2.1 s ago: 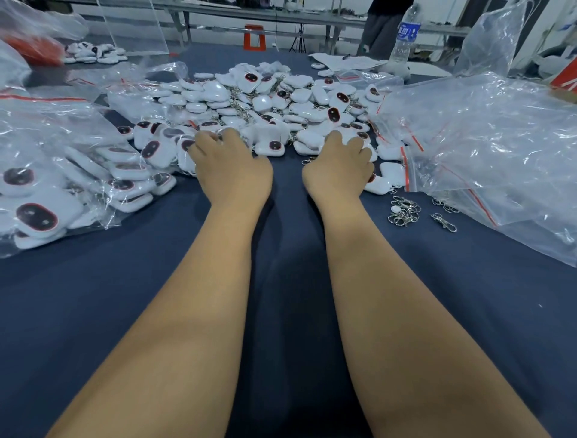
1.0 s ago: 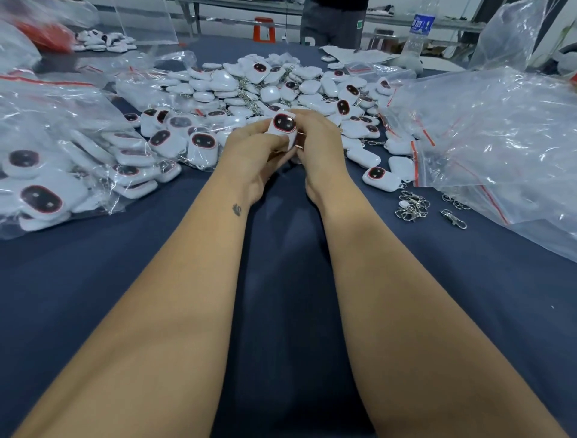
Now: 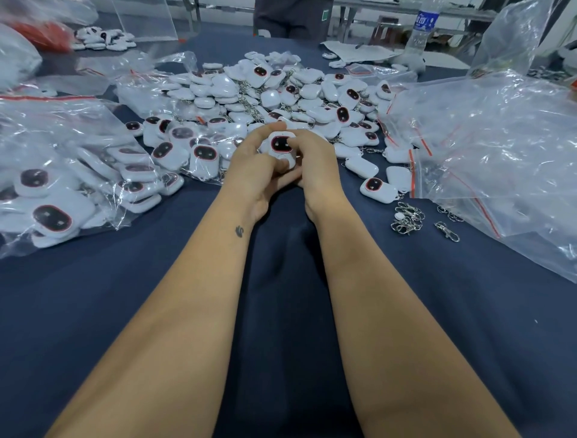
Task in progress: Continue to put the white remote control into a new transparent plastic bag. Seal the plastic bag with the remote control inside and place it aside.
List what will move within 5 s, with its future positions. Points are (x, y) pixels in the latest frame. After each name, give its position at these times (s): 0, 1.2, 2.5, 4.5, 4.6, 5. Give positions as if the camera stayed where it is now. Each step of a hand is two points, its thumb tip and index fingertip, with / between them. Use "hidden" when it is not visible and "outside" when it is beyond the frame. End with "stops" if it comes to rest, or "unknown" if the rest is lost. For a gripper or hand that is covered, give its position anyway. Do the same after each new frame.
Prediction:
white keychain remote control: (280, 149) (288, 151) (305, 140) hidden hidden hidden
clear zip bag full of remotes: (196, 154) (196, 154) (198, 154) (285, 193) (279, 195) (273, 190)
left hand: (282, 172)/(288, 130) (281, 140)/(291, 130) (266, 160)/(252, 139) (270, 118)/(298, 147) (267, 129)/(286, 143) (244, 121)/(276, 134)
right hand: (285, 147)/(275, 141) (288, 145)/(280, 142) (311, 134)/(308, 134) unknown

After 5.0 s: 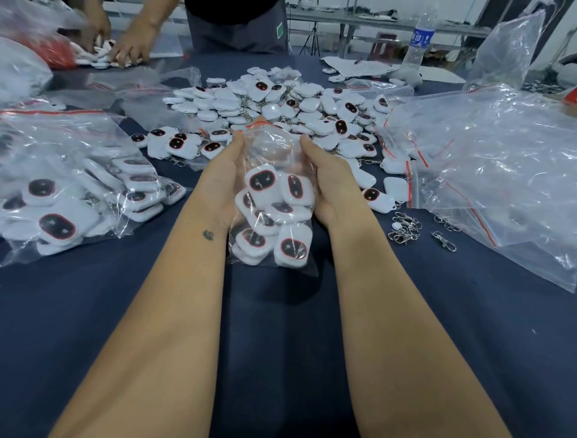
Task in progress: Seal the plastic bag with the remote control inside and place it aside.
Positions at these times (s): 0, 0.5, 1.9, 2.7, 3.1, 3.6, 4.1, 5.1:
left hand: (244, 134)/(275, 146) (252, 140)/(261, 150) (250, 144)/(255, 152) (256, 146)/(257, 152) (266, 150)/(270, 158) (280, 155)/(280, 158) (283, 157)/(286, 158) (261, 139)/(266, 154)
right hand: (294, 144)/(284, 154) (306, 151)/(299, 151) (306, 154)/(299, 165) (288, 158)/(289, 157) (289, 157)/(291, 156) (283, 158)/(281, 158) (285, 159)/(283, 157) (299, 150)/(294, 158)

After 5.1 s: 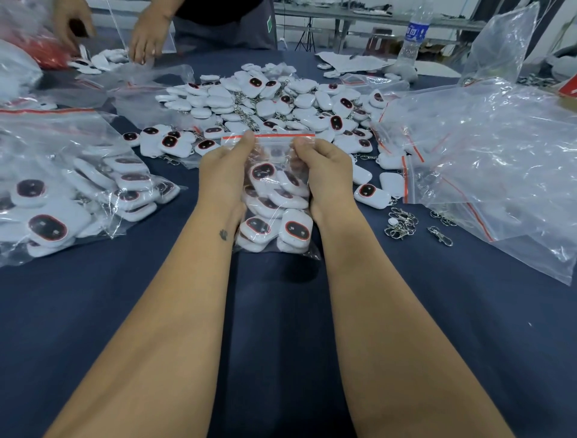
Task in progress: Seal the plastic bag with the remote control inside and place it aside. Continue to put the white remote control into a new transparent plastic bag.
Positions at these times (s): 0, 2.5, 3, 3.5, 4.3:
clear zip bag full of remotes: (275, 196) (107, 207) stops
clear zip bag with red seal: hidden hidden hidden (294, 133) (205, 138)
left hand: (256, 135)/(261, 150) (318, 181)/(347, 170) unknown

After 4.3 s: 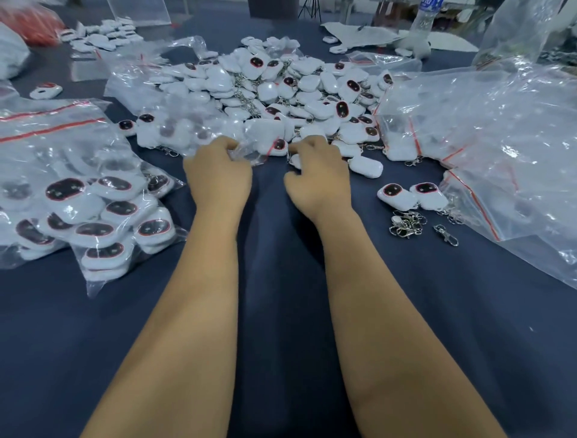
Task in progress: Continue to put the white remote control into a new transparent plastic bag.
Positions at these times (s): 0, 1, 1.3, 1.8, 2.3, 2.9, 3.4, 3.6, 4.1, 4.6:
clear zip bag with red seal: (203, 129) (233, 133) (236, 132) (239, 127) (241, 128) (245, 130) (243, 129) (242, 129) (240, 140) (249, 139)
white keychain remote control: (302, 159) (309, 134) (291, 139) (284, 150) (286, 152) (288, 156) (283, 155) (281, 146) (301, 125) (288, 151)
left hand: (230, 160)/(234, 145) (260, 167)/(280, 161) (261, 170)/(282, 157) (268, 162)/(288, 145) (275, 155)/(281, 163) (284, 147)/(282, 160) (277, 148)/(277, 157) (276, 142)/(277, 155) (254, 153)/(245, 127) (277, 153)/(278, 155)
right hand: (294, 169)/(294, 146) (294, 154)/(306, 154) (290, 152)/(289, 156) (282, 161)/(282, 150) (289, 150)/(286, 155) (288, 151)/(299, 162) (284, 154)/(283, 158) (281, 159)/(280, 143) (311, 137)/(313, 136) (297, 145)/(298, 149)

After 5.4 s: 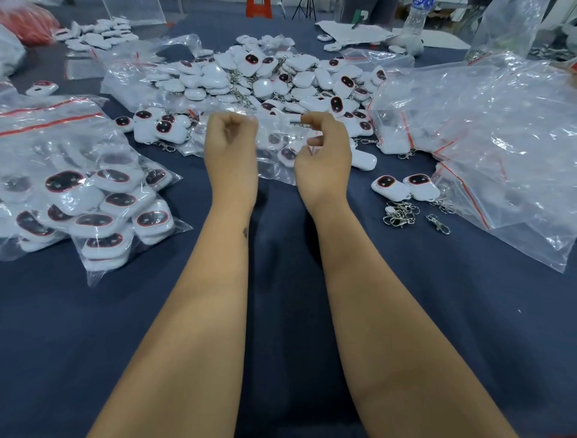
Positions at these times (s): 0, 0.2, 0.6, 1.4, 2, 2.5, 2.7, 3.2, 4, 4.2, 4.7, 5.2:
clear zip bag with red seal: (261, 144) (248, 142) (229, 136) (220, 139) (215, 137) (219, 131) (220, 131) (221, 129) (222, 130) (222, 129) (227, 128) (230, 131)
white keychain remote control: (362, 160) (362, 160) (345, 152) (313, 137) (291, 141) (284, 147) (284, 145) (286, 149) (285, 151) (285, 146) (291, 137) (282, 132)
left hand: (253, 121)/(248, 123) (307, 155)/(296, 141) (238, 137)/(246, 135) (254, 156)/(272, 148) (258, 149)/(276, 141) (274, 150)/(290, 152) (279, 143)/(289, 144) (282, 143)/(288, 149) (279, 145)/(283, 152) (282, 139)/(282, 151) (285, 145)/(273, 164) (277, 135)/(277, 152)
right hand: (310, 155)/(301, 121) (335, 165)/(333, 138) (337, 162)/(335, 131) (305, 138)/(315, 128) (282, 150)/(281, 144) (276, 158)/(276, 159) (278, 158)/(275, 156) (290, 145)/(285, 143) (288, 150)/(281, 148) (289, 154)/(280, 139) (309, 135)/(318, 125) (306, 140)/(306, 123)

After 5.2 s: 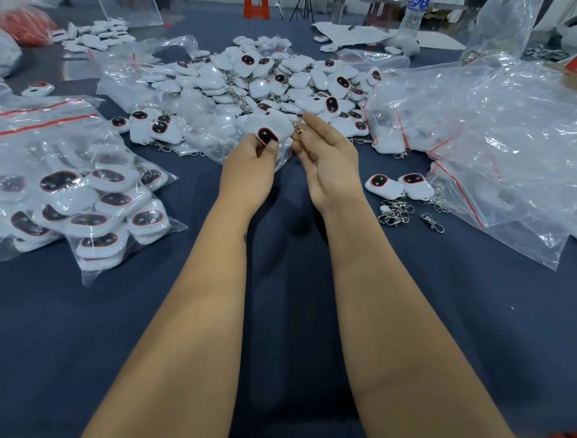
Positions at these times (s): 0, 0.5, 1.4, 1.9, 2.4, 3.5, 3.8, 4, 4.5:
clear zip bag with red seal: (225, 131) (224, 129) (212, 141) (196, 114) (183, 135) (210, 149) stops
white keychain remote control: (274, 132) (287, 127) hidden hidden hidden hidden hidden hidden hidden
white keychain remote control: hidden hidden hidden hidden hidden (287, 154) (299, 133) (297, 137) (282, 136)
left hand: (272, 136)/(272, 153) (278, 157)/(266, 139) (259, 121)/(270, 129) (187, 114)/(184, 104) (211, 133)/(214, 129) (246, 153)/(259, 144) (255, 157)/(271, 149) (261, 142)/(277, 152) (284, 154)/(278, 169)
right hand: (301, 140)/(301, 123) (299, 128)/(298, 127) (276, 166)/(255, 150) (306, 145)/(308, 124) (234, 123)/(259, 77) (286, 159)/(287, 152) (298, 140)/(302, 156) (292, 144)/(281, 129) (285, 153)/(284, 139)

